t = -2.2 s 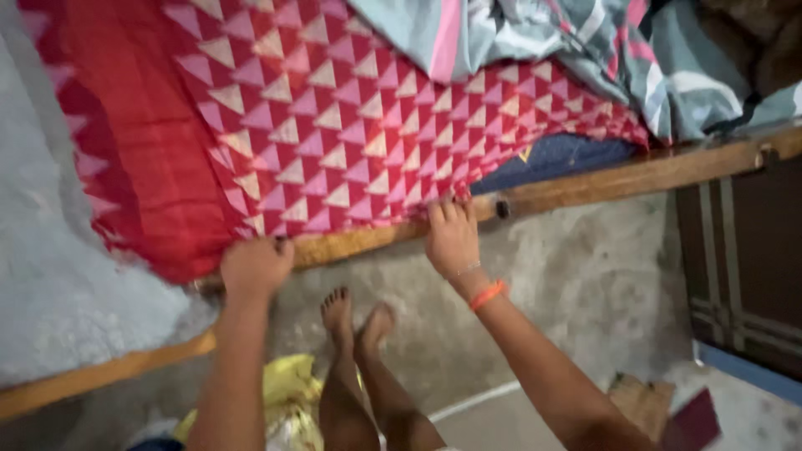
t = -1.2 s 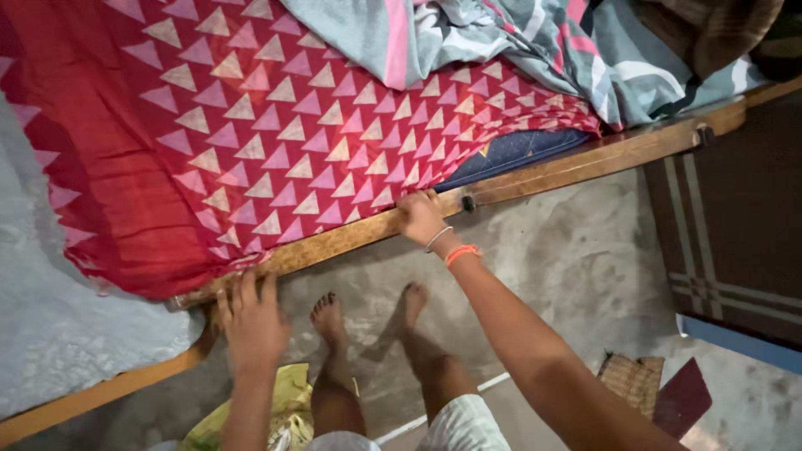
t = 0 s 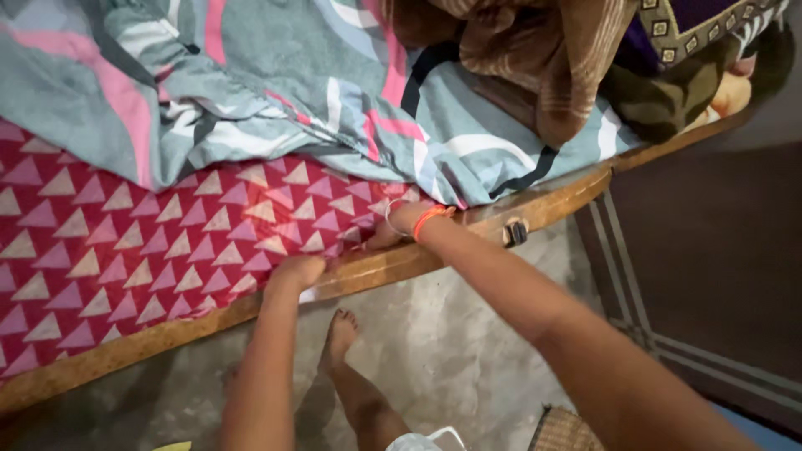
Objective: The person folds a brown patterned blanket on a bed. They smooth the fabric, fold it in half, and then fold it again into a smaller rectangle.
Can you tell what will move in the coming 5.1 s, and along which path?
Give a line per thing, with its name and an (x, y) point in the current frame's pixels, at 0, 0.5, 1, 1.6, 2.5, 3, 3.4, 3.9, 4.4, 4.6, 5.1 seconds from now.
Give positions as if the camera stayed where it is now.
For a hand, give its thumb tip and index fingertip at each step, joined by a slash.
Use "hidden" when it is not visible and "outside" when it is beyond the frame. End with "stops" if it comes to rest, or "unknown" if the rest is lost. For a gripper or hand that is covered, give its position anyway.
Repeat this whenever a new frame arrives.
red triangle-patterned bedsheet: (157, 251) (201, 246) (215, 228) (150, 231) (109, 243) (117, 247) (106, 247) (92, 246) (77, 240) (64, 248) (19, 316)
left hand: (324, 260)/(318, 261) (330, 255)/(318, 259) (330, 247)/(324, 248) (308, 282)/(300, 282) (323, 280)/(317, 266) (319, 292)/(316, 279) (328, 291)/(313, 279) (290, 334)/(294, 288) (282, 304)/(278, 278) (283, 293)/(280, 283) (268, 314)/(264, 296)
right hand: (366, 249)/(387, 228) (385, 239)/(384, 226) (426, 215)/(444, 218) (419, 230)/(436, 222) (339, 270)/(353, 262) (322, 276)/(332, 258) (324, 281)/(333, 266) (310, 281)/(323, 266) (303, 265)/(316, 252) (305, 267)/(318, 253) (361, 274)/(352, 258)

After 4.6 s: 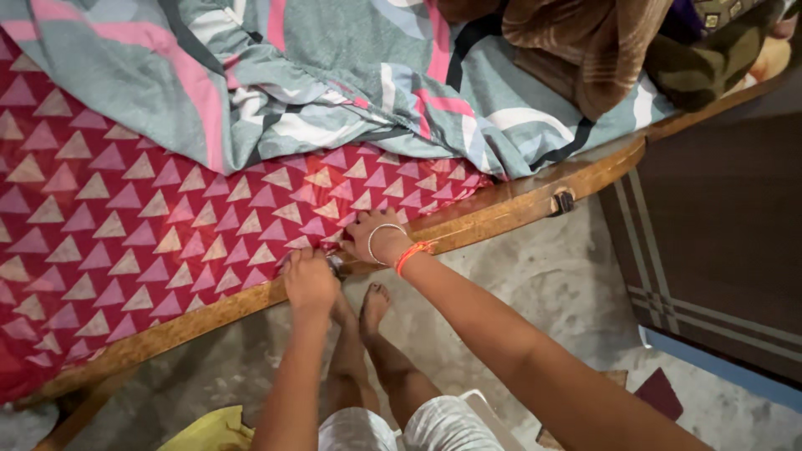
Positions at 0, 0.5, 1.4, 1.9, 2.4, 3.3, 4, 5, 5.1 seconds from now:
brown patterned blanket: (576, 44) (576, 44) outside (629, 17) (496, 31) hidden hidden hidden hidden
red triangle-patterned bedsheet: (157, 232) (140, 269) hidden hidden hidden hidden hidden hidden hidden
left hand: (323, 270)/(320, 261) (314, 289)/(310, 273) (489, 120)/(436, 86) (431, 177)/(428, 130) (192, 160)/(123, 121) (406, 256)/(393, 190) unknown
right hand: (344, 246)/(354, 232) (399, 251)/(390, 236) (502, 129)/(494, 115) (580, 21)/(575, 39) (234, 286)/(217, 269) (616, 308)/(571, 231) unknown

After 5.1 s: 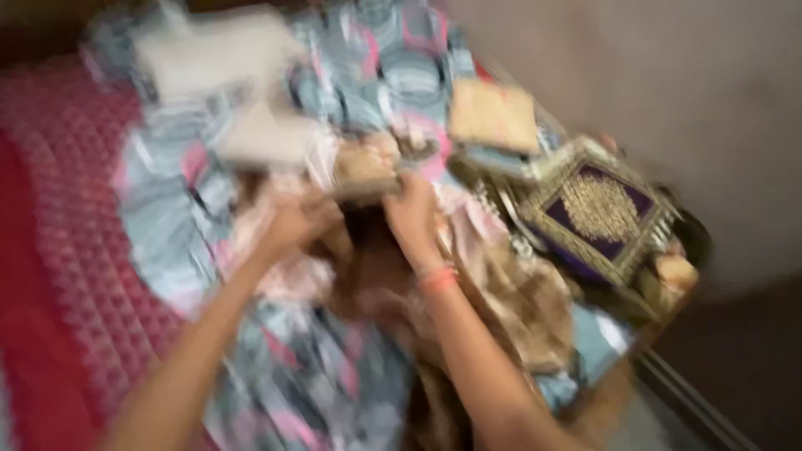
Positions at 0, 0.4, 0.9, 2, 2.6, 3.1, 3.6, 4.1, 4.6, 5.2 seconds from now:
brown patterned blanket: (432, 288) (430, 259) (423, 233) (388, 170) (360, 184) (406, 168) (410, 246) (410, 250) (397, 254) (394, 251)
left hand: (342, 252)/(334, 243) (339, 222)/(333, 196) (330, 165)/(333, 157) (256, 90)/(239, 81) (239, 233)/(239, 219) (168, 220)/(166, 209) (280, 137)/(277, 132) (308, 183)/(287, 130) (176, 144)/(176, 113) (320, 187)/(299, 116)
right hand: (397, 210)/(393, 193) (368, 198)/(350, 171) (461, 123)/(466, 69) (357, 64)/outside outside outside (333, 114)/(322, 94) (327, 64)/(337, 57) (369, 208)/(377, 185) (301, 123)/(314, 120)

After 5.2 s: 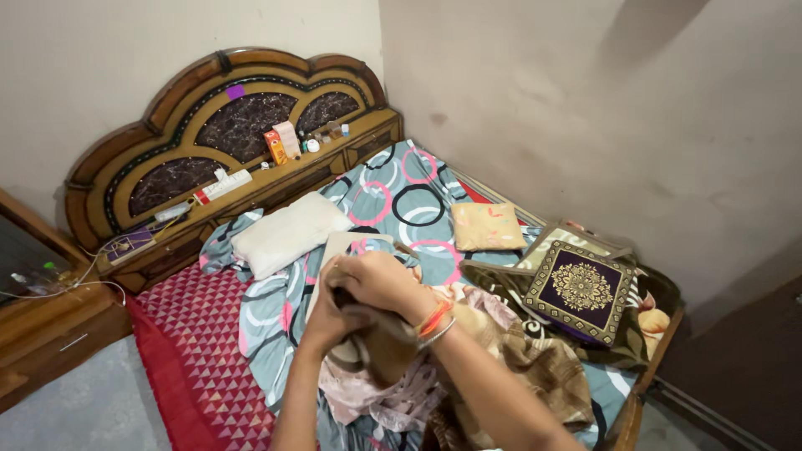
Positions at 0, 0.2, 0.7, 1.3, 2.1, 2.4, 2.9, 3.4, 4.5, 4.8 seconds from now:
brown patterned blanket: (420, 357) (422, 351) (398, 340) (399, 345) (387, 321) (393, 333) (368, 348) (429, 344) (377, 347) (345, 331)
left hand: (360, 316)/(340, 270) (327, 286)/(317, 278) (198, 344)/(182, 335) (321, 300)/(312, 283) (285, 322)/(244, 283) (336, 258)/(330, 247) (146, 316)/(135, 319) (342, 346)/(346, 324) (310, 283)/(305, 268) (293, 284)/(279, 287)
right hand: (346, 280)/(353, 275) (340, 289)/(349, 267) (457, 270)/(456, 264) (347, 295)/(347, 272) (445, 222)/(433, 207) (343, 247)/(337, 227) (454, 273)/(451, 266) (423, 172)/(412, 163) (380, 242)/(378, 256) (324, 248)/(317, 245)

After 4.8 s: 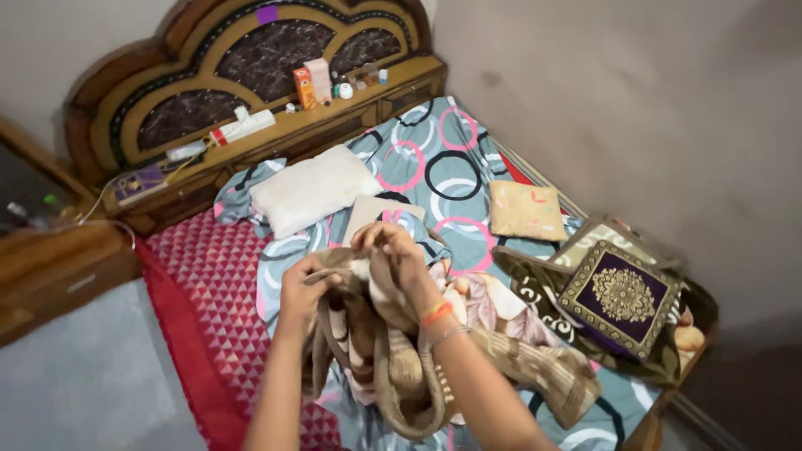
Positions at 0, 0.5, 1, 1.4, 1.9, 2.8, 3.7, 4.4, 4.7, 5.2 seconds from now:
brown patterned blanket: (395, 338) (327, 308) (310, 266) (325, 250) (355, 275) (358, 276) (343, 289) (353, 336) (350, 321) (328, 312)
left hand: (337, 279)/(323, 282) (228, 230)/(215, 225) (106, 177)/(83, 189) (153, 192)/(126, 204) (170, 179)/(149, 186) (271, 182)/(248, 188) (254, 142)/(243, 137) (293, 198)/(281, 193) (283, 194)/(268, 194) (217, 169)/(197, 165)
right hand: (378, 249)/(370, 245) (377, 290)/(383, 283) (441, 198)/(446, 199) (521, 142)/(533, 114) (519, 207)/(521, 204) (377, 295)/(374, 264) (390, 232)/(391, 231) (321, 287)/(328, 259) (295, 284)/(304, 256) (340, 287)/(355, 280)

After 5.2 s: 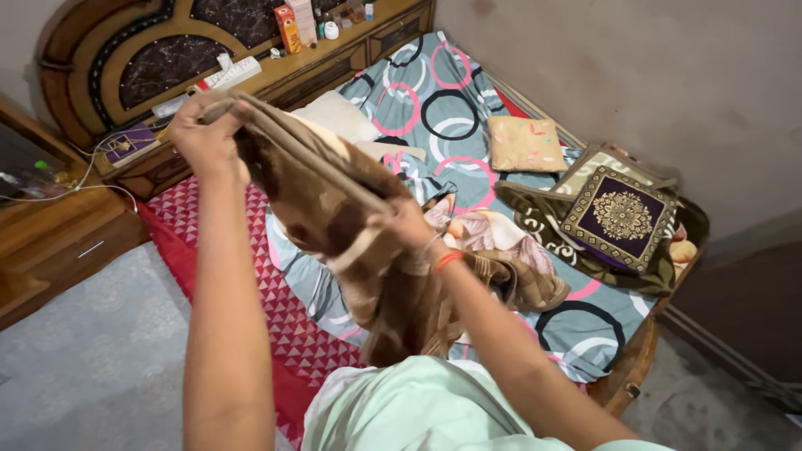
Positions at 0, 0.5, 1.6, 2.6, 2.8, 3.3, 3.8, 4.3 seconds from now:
brown patterned blanket: (363, 244) (365, 236) (419, 290) (462, 342) (451, 324) (383, 275) (288, 288) (274, 346)
left hand: (248, 100)/(228, 95) (299, 122)/(283, 120) (339, 212)/(325, 215) (408, 277)/(357, 239) (359, 255)/(337, 247) (251, 258)/(227, 251) outside (30, 328)/outside
right hand: (367, 222)/(376, 215) (386, 235)/(388, 222) (475, 274)/(479, 253) (386, 242)/(387, 208) (400, 256)/(411, 220) (471, 244)/(484, 226) (524, 137)/(518, 118) (410, 135)/(406, 104)

